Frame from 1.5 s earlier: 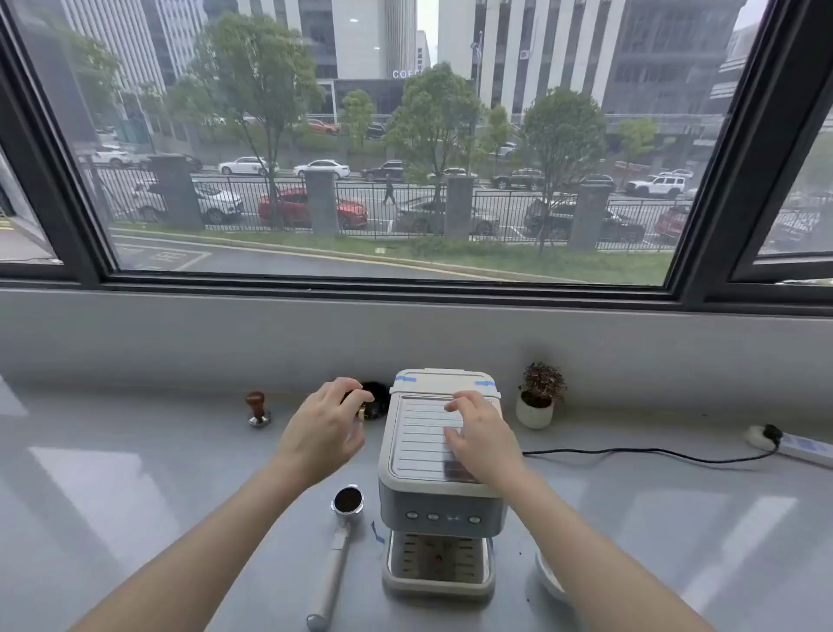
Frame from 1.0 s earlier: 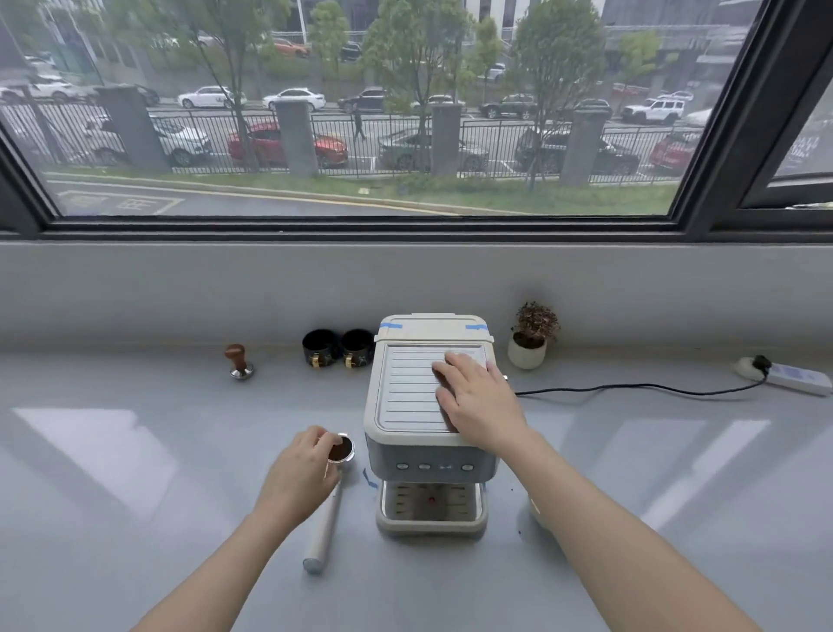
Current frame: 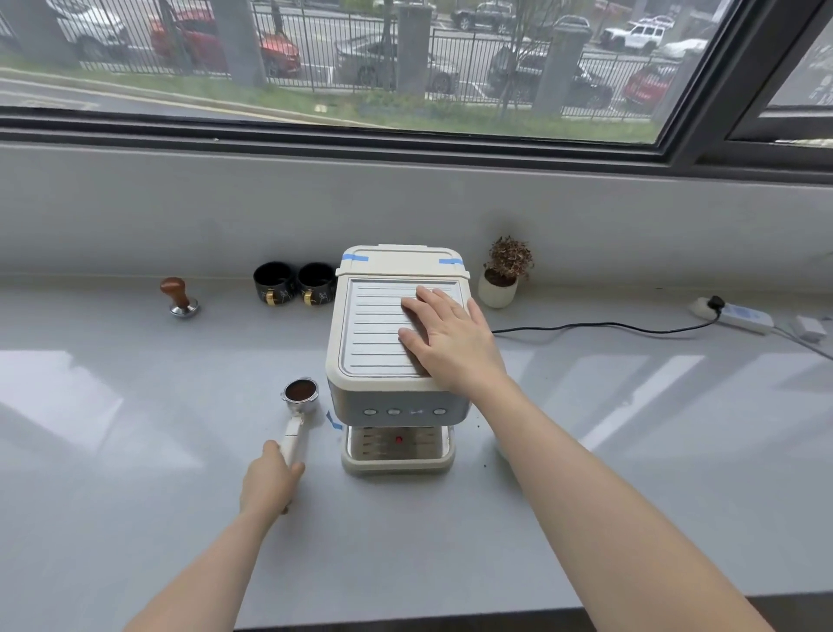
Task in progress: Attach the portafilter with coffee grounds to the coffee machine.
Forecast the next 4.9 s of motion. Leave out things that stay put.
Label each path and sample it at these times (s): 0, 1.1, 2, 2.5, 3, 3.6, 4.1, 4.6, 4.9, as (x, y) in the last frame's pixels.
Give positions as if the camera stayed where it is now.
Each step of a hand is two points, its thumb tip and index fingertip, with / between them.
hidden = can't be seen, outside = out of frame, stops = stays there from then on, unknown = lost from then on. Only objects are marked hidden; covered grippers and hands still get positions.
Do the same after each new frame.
portafilter with cream handle: (293, 434) (359, 449) (343, 435) (338, 432) (344, 437) (351, 441) (373, 448) (379, 448) (388, 448)
left hand: (291, 466)/(277, 465) (346, 477)/(348, 464) (337, 453)/(342, 434) (336, 450)/(340, 430) (342, 456)/(344, 440) (351, 463)/(351, 445) (381, 475)/(376, 475) (386, 467)/(376, 479) (397, 468)/(393, 478)

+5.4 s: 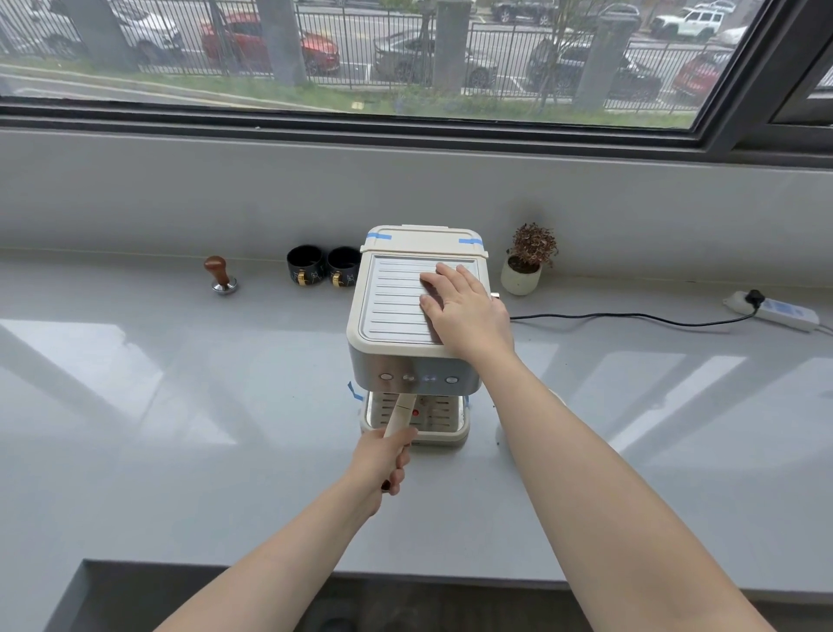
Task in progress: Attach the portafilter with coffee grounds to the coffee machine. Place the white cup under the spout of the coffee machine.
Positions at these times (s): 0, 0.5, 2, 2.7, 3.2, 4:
white cup: hidden hidden (534, 418) (539, 418) (523, 416) (426, 408)
left hand: (413, 434)/(406, 443) (414, 431)/(410, 451) (379, 326)/(362, 306) stops
right hand: (429, 291)/(425, 271) (428, 290)/(424, 271) (557, 414)/(578, 402) (545, 434)/(535, 449) (535, 433)/(528, 446) (447, 401)/(448, 419)

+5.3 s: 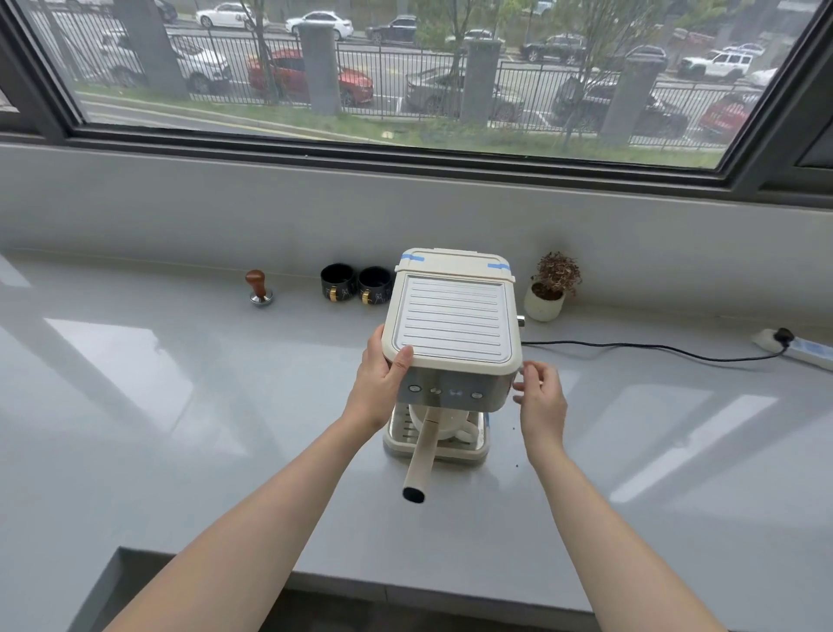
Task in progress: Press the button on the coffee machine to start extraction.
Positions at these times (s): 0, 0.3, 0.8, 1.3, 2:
right hand: (530, 369)/(520, 366) (487, 354)/(496, 334) (455, 388)/(494, 349) stops

